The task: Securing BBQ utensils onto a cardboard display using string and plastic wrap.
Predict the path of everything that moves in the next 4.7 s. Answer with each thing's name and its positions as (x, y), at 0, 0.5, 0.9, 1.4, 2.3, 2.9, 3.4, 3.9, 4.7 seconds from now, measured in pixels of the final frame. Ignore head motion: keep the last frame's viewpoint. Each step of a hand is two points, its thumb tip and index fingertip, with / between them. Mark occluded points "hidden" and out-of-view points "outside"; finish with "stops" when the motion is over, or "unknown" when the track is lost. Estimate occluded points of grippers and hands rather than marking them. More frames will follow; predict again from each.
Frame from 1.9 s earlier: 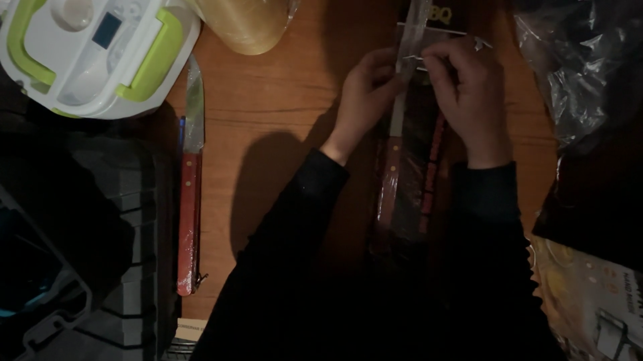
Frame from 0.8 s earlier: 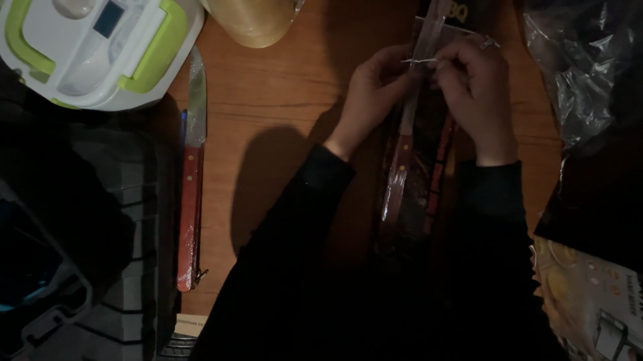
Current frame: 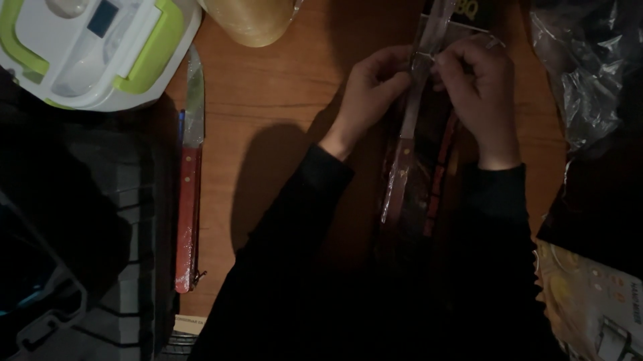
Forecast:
right hand: (441, 53)/(438, 68) (444, 52)/(439, 59) (437, 56)/(439, 63) (441, 53)/(443, 57) (430, 68)/(441, 71) (422, 67)/(434, 68) (422, 75)/(432, 73) (430, 69)/(433, 70) (428, 73)/(431, 72)

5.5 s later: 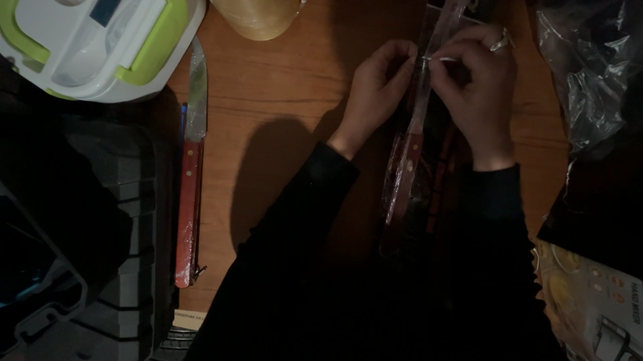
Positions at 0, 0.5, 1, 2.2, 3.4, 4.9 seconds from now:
white twist tie: (427, 58) (426, 57) (431, 55) (436, 57) (438, 62) (409, 90)
left hand: (415, 60)/(417, 51) (411, 62)/(416, 47) (416, 63)/(420, 47) (419, 67)/(423, 60) (420, 70)/(423, 62) (400, 75)/(386, 53)
right hand: (436, 65)/(442, 65) (431, 60)/(434, 63) (429, 60)/(435, 57) (451, 63)/(447, 58) (448, 67)/(446, 63) (427, 98)/(427, 58)

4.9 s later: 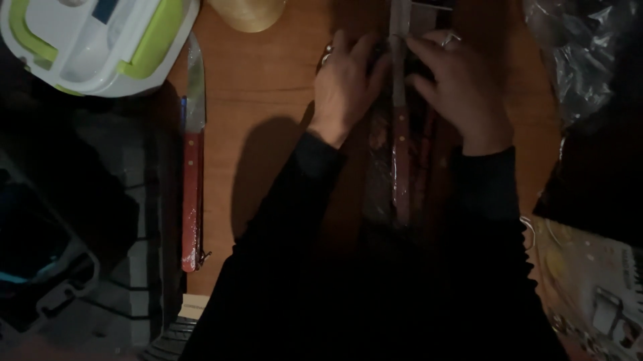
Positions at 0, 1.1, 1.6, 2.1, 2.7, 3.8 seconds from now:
BBQ display card with wooden-handled utensil: (404, 108) (402, 126) (403, 128) (409, 129) stops
white twist tie: (561, 145) (561, 145) (561, 145) (568, 150) (510, 139) (412, 197)
left hand: (386, 56)/(372, 35) (368, 155)/(367, 140) (376, 161)/(369, 141) (372, 151)/(369, 141) (379, 155)/(374, 141) (398, 202)/(401, 196)
right hand: (414, 78)/(412, 38) (403, 182)/(402, 170) (422, 183)/(432, 162) (552, 179)/(570, 197) (503, 176)/(511, 164) (427, 197)/(423, 189)

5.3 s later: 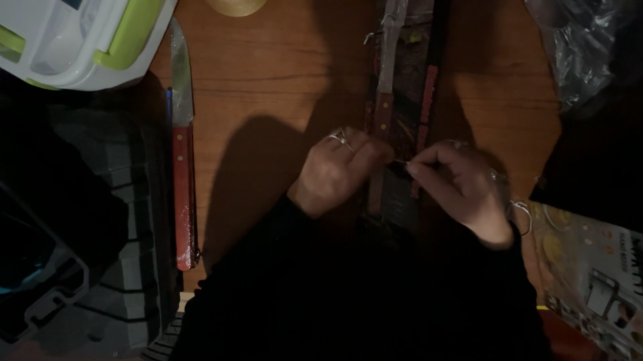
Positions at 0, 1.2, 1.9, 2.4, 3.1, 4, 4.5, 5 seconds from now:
white twist tie: (401, 161) (395, 157) (425, 141) (429, 129) (432, 128) (424, 146) (416, 145) (427, 163)
left hand: (378, 155)/(384, 149) (377, 154)/(373, 148) (346, 132)/(332, 124) (361, 143)/(352, 115) (371, 152)/(349, 107) (376, 159)/(363, 102) (383, 160)/(372, 103) (386, 162)/(367, 100)
right hand: (415, 168)/(415, 164) (407, 162)/(407, 153) (407, 151)/(408, 142) (412, 144)/(413, 136) (410, 146)/(412, 138) (403, 153)/(405, 140) (394, 155)/(397, 145) (400, 157)/(403, 148)

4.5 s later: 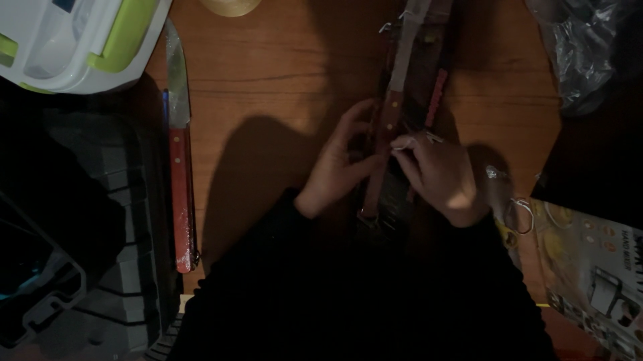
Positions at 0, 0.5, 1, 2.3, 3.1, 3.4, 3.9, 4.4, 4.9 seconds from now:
BBQ display card with wooden-handled utensil: (406, 100) (412, 99) (417, 97) (423, 96) (421, 93) (422, 91) (421, 89) stops
white twist tie: (417, 140) (429, 158) (407, 158) (416, 164) (413, 153) (403, 148) (388, 139) (384, 138) (381, 137)
right hand: (395, 152)/(398, 142) (401, 153)/(404, 145) (404, 162)/(407, 152) (404, 161)/(405, 152) (409, 156)/(414, 143) (408, 145)/(407, 136) (402, 149)/(397, 136) (404, 153)/(390, 136) (399, 151)/(390, 133)

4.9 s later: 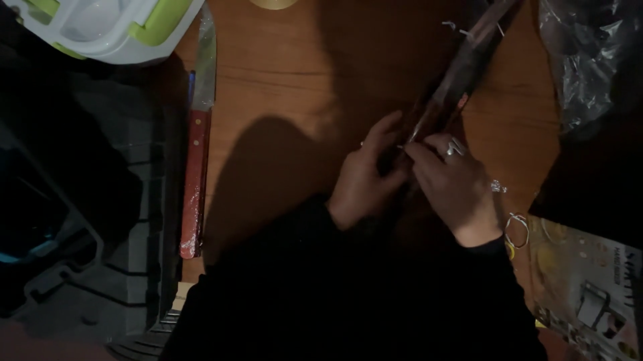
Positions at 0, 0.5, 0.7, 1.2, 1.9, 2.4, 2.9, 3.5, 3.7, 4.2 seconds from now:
BBQ display card with wooden-handled utensil: (440, 103) (444, 105) (446, 107) (448, 108) (451, 110) (450, 109) (449, 108) stops
white twist tie: (401, 147) (406, 150) (407, 150) (408, 150) (409, 153) (414, 147) (415, 148) (411, 148) (406, 149) (406, 149)
left hand: (406, 170)/(395, 110) (406, 169)/(395, 113) (407, 170)/(397, 114) (398, 164)/(396, 119) (402, 163)/(398, 129) (387, 156)/(394, 128) (396, 154)/(394, 128) stops
right hand: (416, 163)/(410, 145) (416, 162)/(410, 148) (419, 162)/(411, 148) (420, 163)/(415, 148) (420, 166)/(416, 151) (422, 156)/(423, 134) (427, 154)/(434, 139) (428, 167)/(419, 146) stops

